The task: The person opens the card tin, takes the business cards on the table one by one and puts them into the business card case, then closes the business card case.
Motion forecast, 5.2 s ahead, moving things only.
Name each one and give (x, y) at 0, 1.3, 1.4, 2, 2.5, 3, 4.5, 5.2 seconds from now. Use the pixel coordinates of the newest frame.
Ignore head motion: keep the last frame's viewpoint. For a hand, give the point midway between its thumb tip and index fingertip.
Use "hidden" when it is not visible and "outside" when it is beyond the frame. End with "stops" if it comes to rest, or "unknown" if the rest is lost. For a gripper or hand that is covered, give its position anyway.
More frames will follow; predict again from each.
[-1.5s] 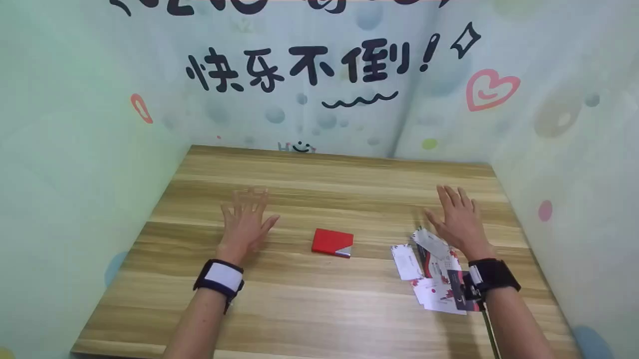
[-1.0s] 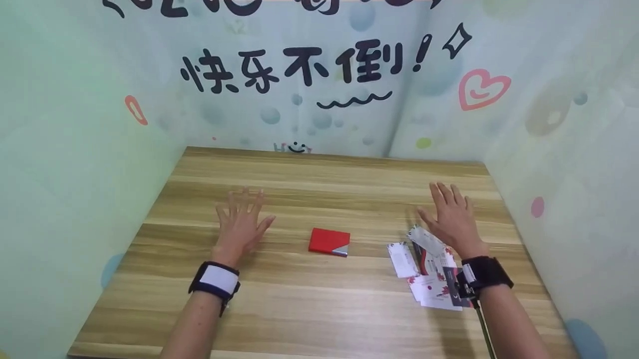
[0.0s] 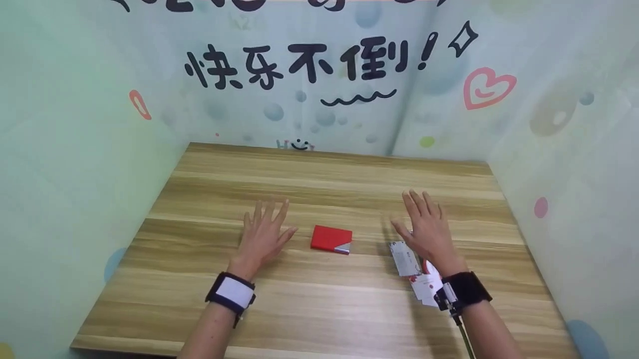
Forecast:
left hand: (290, 207) (324, 237) (326, 238) (325, 236) (323, 233) (326, 229) (323, 221) (320, 224)
right hand: (398, 201) (354, 230) (351, 233) (344, 241) (346, 244) (346, 245) (347, 245) (355, 238)

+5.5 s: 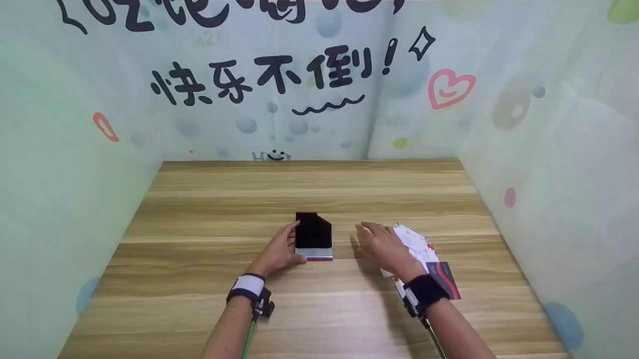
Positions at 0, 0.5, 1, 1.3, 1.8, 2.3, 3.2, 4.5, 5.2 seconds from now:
white business card: (410, 237) (410, 237) (410, 237) (405, 236) (404, 235) (405, 234) (388, 227) (327, 225) (312, 232)
right hand: (356, 230) (379, 225) (400, 226) (406, 227) (408, 224) (408, 225) (391, 221) (332, 222) (316, 226)

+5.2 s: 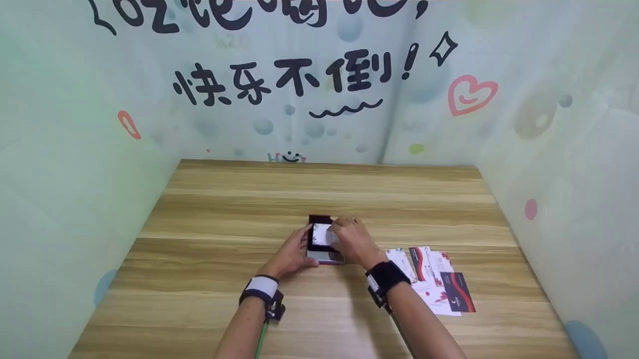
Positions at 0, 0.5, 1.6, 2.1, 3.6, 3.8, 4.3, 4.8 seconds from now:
white business card: (326, 235) (321, 239) (320, 244) (320, 248) (326, 248) stops
right hand: (329, 229) (325, 233) (319, 243) (317, 247) (360, 229) (369, 233) (384, 240) (394, 253)

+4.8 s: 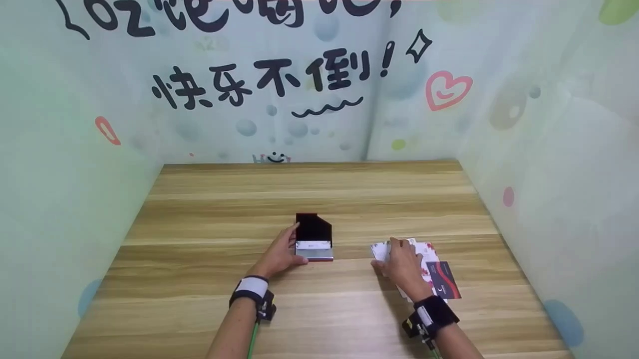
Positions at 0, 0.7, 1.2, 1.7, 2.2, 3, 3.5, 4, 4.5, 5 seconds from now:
white business card: (381, 253) (381, 254) (378, 253) (377, 251) (371, 246) (356, 238) (347, 235) (334, 232) (324, 231) (312, 232)
right hand: (380, 246) (382, 259) (382, 258) (381, 258) (379, 247) (366, 235) (355, 231) (346, 225) (336, 221) (324, 221)

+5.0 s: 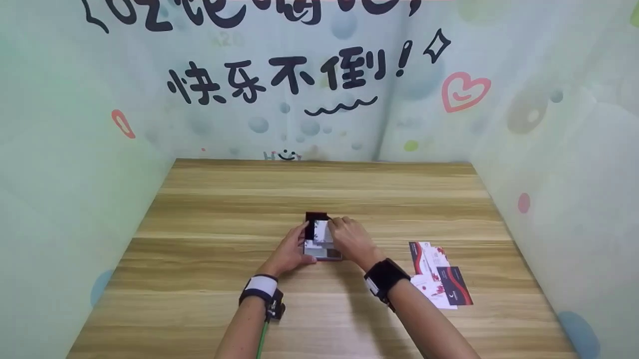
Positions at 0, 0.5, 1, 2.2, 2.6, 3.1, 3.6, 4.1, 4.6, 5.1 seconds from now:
white business card: (324, 232) (320, 236) (316, 236) (316, 239) (316, 243) (315, 246) (316, 245) (322, 245) stops
right hand: (334, 221) (329, 225) (325, 228) (321, 239) (321, 243) (321, 247) (327, 246) (351, 238) (365, 246) (389, 260)

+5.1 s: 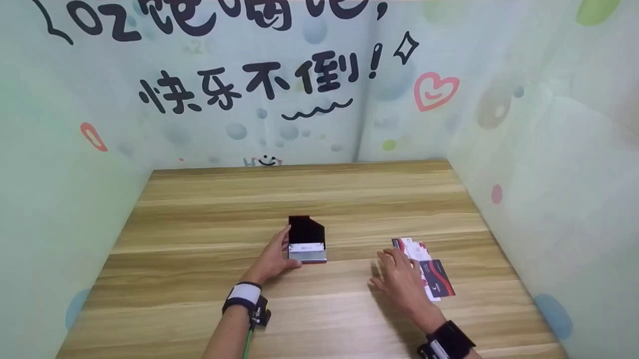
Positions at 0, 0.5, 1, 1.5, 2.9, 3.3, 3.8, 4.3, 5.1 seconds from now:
dark business card with red stripe: (437, 278) (437, 278) (427, 272) (434, 276) (436, 274) (436, 273) (438, 271) (435, 264) (420, 254)
right hand: (373, 258) (394, 258) (418, 266) (432, 270) (442, 280) (443, 278) (444, 276) (441, 269) (424, 257)

